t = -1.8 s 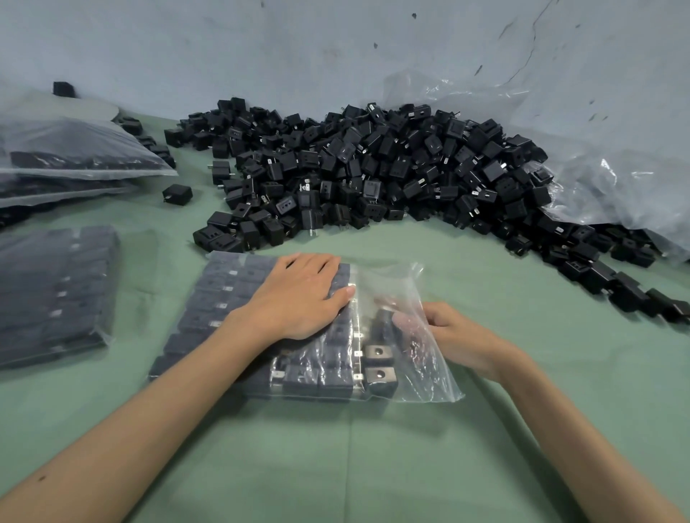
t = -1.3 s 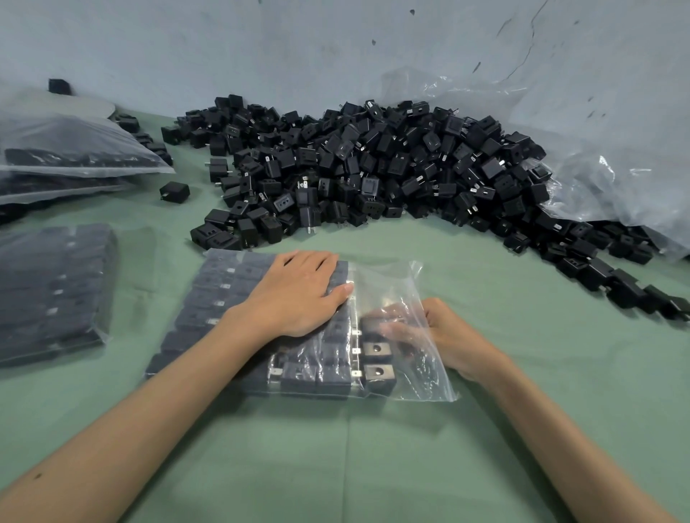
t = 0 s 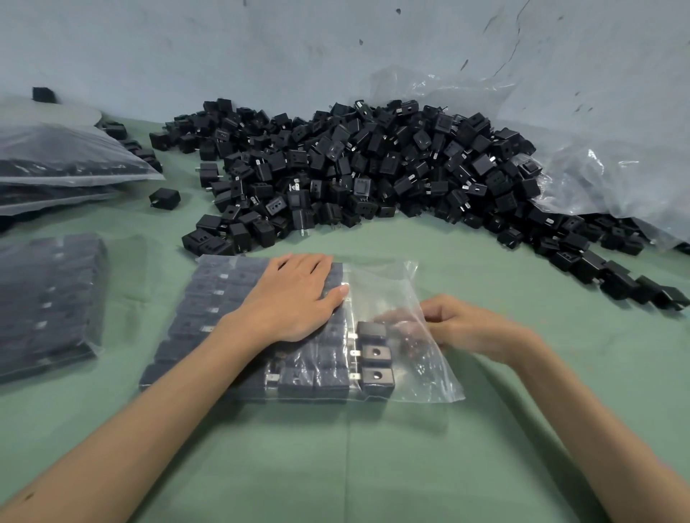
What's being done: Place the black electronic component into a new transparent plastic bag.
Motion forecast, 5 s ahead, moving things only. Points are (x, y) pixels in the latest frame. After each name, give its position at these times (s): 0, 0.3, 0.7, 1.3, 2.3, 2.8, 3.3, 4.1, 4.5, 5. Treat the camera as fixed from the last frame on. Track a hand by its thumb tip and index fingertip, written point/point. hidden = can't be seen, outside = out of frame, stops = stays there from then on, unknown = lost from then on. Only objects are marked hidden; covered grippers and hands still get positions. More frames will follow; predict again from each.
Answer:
black plug adapter: (510, 237) (506, 228) (500, 241) (436, 309) (376, 299) (375, 311) (369, 313) stops
left hand: (346, 283)/(333, 255) (346, 283)/(333, 253) (347, 284)/(333, 257) (346, 283)/(333, 254) (347, 284)/(333, 257) (346, 283)/(333, 257) (346, 285)/(332, 255) (365, 304)/(332, 252) stops
right hand: (397, 330)/(376, 328) (497, 234)/(491, 219) (487, 248)/(499, 232) (424, 319)/(415, 295) (375, 310)/(362, 282) (368, 305)/(353, 291) (372, 307)/(369, 308) (416, 286)/(427, 291) (433, 298)/(413, 292) (577, 275)/(596, 258)

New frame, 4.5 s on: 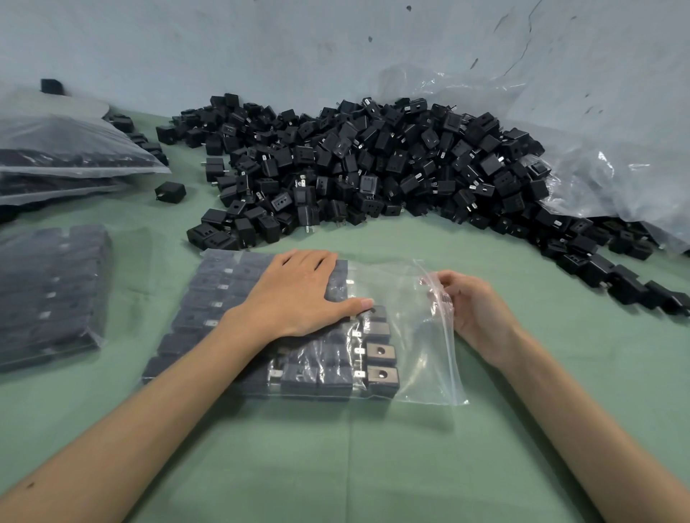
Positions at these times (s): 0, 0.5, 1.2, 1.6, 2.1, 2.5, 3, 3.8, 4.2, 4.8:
black plug adapter: (626, 285) (624, 280) (540, 268) (443, 277) (468, 317) (408, 295) (378, 293) (369, 296) (371, 295) (370, 301)
black plug adapter: (596, 271) (595, 266) (515, 265) (419, 264) stops
right hand: (438, 298)/(417, 291) (583, 279)/(603, 262) (516, 263)/(521, 262) (413, 277)/(417, 257) (433, 301)/(442, 321) (404, 304)/(382, 280) (379, 292)/(368, 271) (383, 308)/(372, 289) (380, 307)/(372, 291) (393, 308)/(377, 297)

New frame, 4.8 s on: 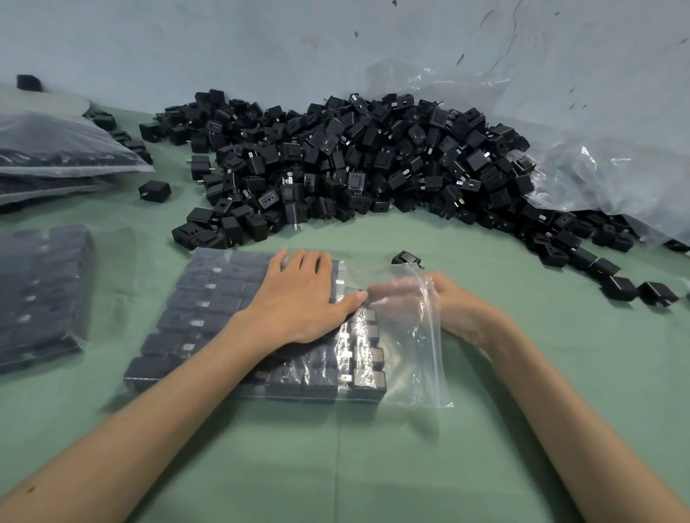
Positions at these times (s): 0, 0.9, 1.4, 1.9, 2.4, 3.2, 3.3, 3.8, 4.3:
black plug adapter: (406, 261) (438, 326) (377, 279) (374, 283) (364, 283) (358, 284) stops
right hand: (381, 304)/(365, 293) (408, 316)/(418, 331) (376, 273)/(369, 271) (363, 275)/(385, 275) (367, 277)/(362, 279) (372, 287)/(362, 282) (371, 292)/(359, 279) (376, 298)/(365, 281) (383, 296)/(369, 280)

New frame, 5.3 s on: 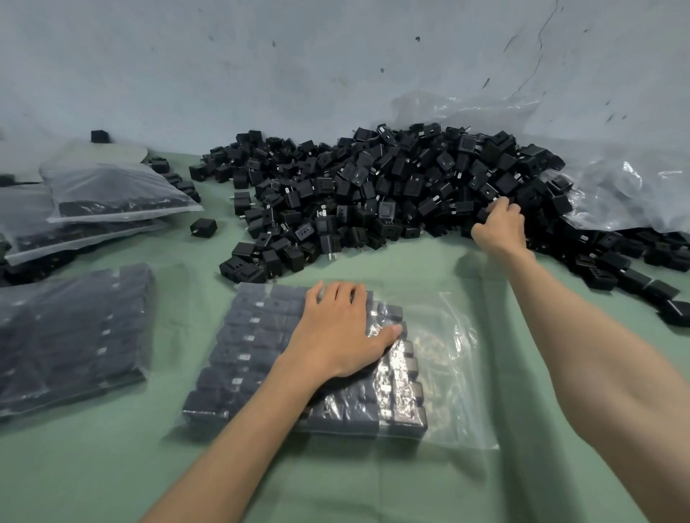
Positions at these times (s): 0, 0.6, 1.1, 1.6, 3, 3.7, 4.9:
clear zip bag of black adapters: (339, 364) (336, 362) (331, 359) (332, 359) (331, 358) (324, 357) (327, 353)
black plug adapter: (485, 217) (471, 272) (490, 325) (429, 323) (401, 303) (406, 298) (392, 294)
left hand: (397, 326)/(361, 280) (397, 323)/(364, 283) (396, 325)/(362, 282) (396, 324)/(361, 283) (402, 325)/(392, 299) (429, 312)/(416, 285) (431, 282)/(405, 287)
right hand: (484, 230)/(488, 211) (457, 257)/(455, 268) (467, 318)/(472, 338) (429, 332)/(413, 312) (411, 317)/(405, 301) (421, 305)/(419, 307) (413, 306)/(405, 310)

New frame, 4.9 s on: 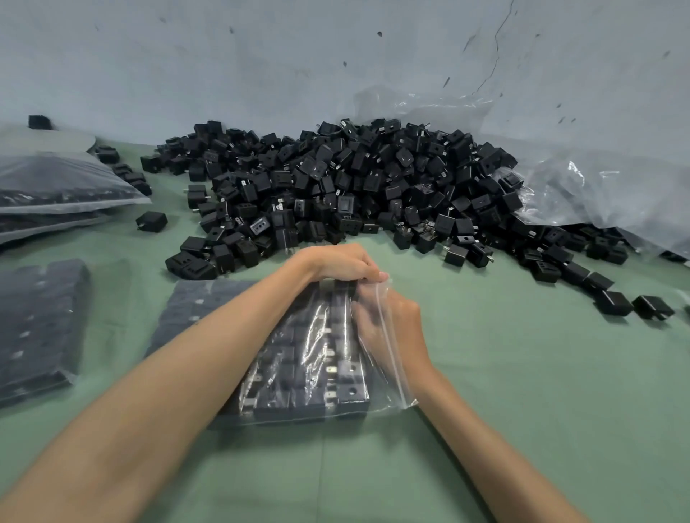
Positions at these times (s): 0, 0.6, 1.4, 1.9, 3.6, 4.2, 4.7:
left hand: (386, 276)/(359, 281) (329, 266)/(329, 281) (336, 296)/(329, 265) (342, 300)/(334, 266) (344, 301)/(335, 266) (349, 305)/(337, 268) (348, 305)/(337, 269)
right hand: (365, 299)/(357, 304) (333, 301)/(333, 321) (336, 319)/(328, 316) (345, 353)/(324, 309) (378, 378)/(339, 300) (438, 271)/(427, 249) (447, 269)/(450, 262)

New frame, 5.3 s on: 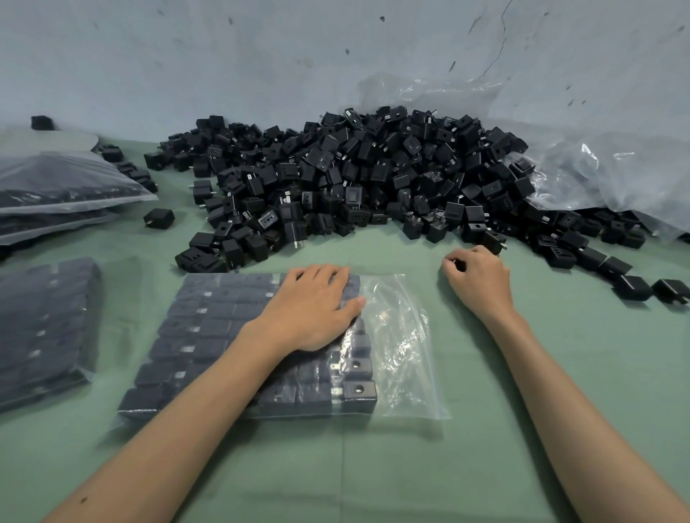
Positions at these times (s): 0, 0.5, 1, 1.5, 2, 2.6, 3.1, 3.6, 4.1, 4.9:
black plug adapter: (459, 264) (447, 294) (445, 302) (447, 303) (442, 307) (441, 329) (412, 339) (403, 391) (402, 402) (402, 399)
right hand: (449, 261)/(444, 260) (438, 292)/(431, 278) (442, 280)/(440, 296) (442, 281)/(437, 282) (439, 285)/(432, 293) (428, 325)/(424, 319) (424, 340)/(397, 327) (400, 366)/(382, 363) (397, 402)/(369, 374) (397, 374)/(389, 373)

